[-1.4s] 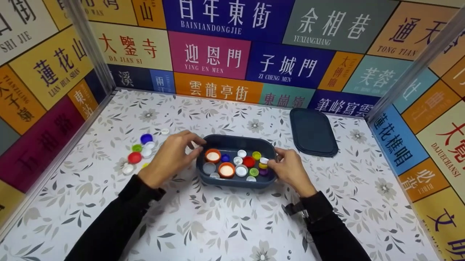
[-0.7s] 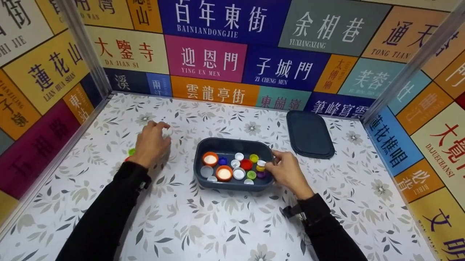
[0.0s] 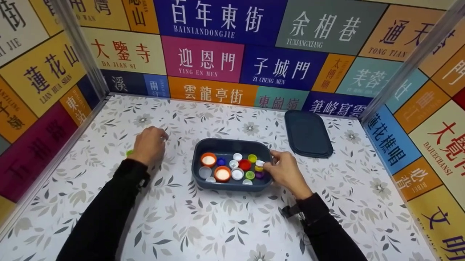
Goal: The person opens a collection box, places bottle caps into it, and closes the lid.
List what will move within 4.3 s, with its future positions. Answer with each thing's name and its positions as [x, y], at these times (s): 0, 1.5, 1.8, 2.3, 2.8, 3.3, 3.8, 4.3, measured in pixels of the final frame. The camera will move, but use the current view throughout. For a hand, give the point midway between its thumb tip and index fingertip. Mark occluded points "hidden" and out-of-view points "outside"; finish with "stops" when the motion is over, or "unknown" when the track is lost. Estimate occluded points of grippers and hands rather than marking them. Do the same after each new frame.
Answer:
white bottle cap: hidden [214, 146] [223, 148] [229, 155] stops
left hand: [170, 137] [224, 142] [230, 146] [235, 147] [228, 144] [209, 139] [180, 134] [154, 138]

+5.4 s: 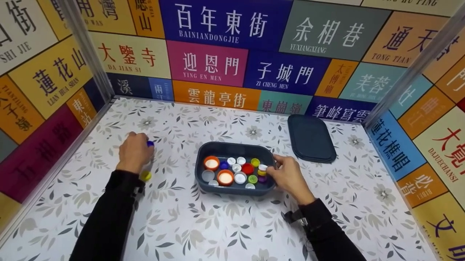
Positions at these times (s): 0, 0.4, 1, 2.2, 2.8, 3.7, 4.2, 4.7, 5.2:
large blue bottle cap: [150, 144] [150, 145] [171, 135] [211, 174] stops
left hand: [155, 141] [155, 145] [179, 132] [222, 165] [215, 155] [178, 145] [147, 151] stops

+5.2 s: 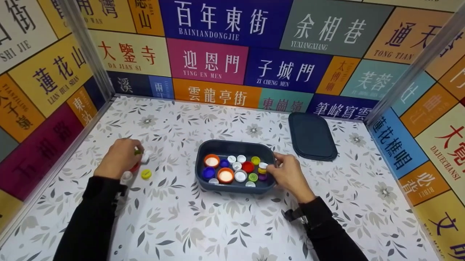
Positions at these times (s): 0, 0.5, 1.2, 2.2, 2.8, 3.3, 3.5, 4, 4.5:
green bottle cap: [137, 151] [149, 144] [213, 147] [222, 153] stops
left hand: [147, 152] [159, 141] [222, 145] [228, 149] [226, 149] [225, 149] [221, 147] [192, 143] [150, 154]

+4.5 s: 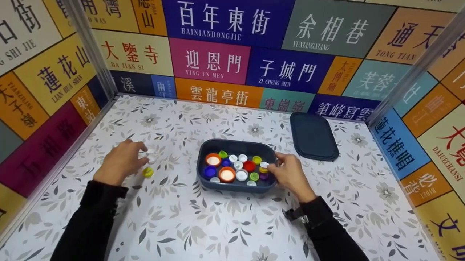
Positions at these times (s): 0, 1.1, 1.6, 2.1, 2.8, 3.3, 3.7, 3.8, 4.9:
red bottle cap: hidden [176, 149] [225, 166] [238, 179] stops
left hand: [152, 152] [188, 146] [235, 165] [248, 174] [242, 167] [229, 159] [198, 149] [193, 148] [143, 167]

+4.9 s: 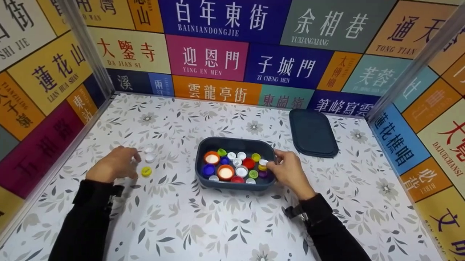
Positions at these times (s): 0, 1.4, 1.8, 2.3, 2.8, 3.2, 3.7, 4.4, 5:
white bottle cap: hidden [175, 148] [221, 157] [257, 173] [261, 180] stops
left hand: [141, 167] [185, 145] [230, 155] [265, 171] [268, 174] [265, 170] [261, 166] [231, 148] [173, 137]

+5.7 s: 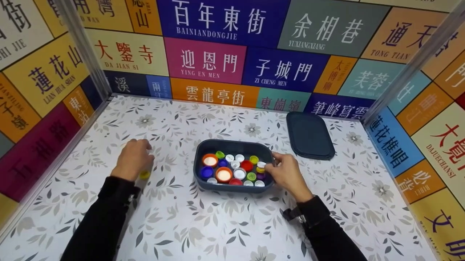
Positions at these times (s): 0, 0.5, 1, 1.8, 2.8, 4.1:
white bottle cap: hidden [164, 146] [205, 156] [204, 165] stops
left hand: [156, 150] [176, 143] [212, 153] [211, 156] [183, 153] [153, 167]

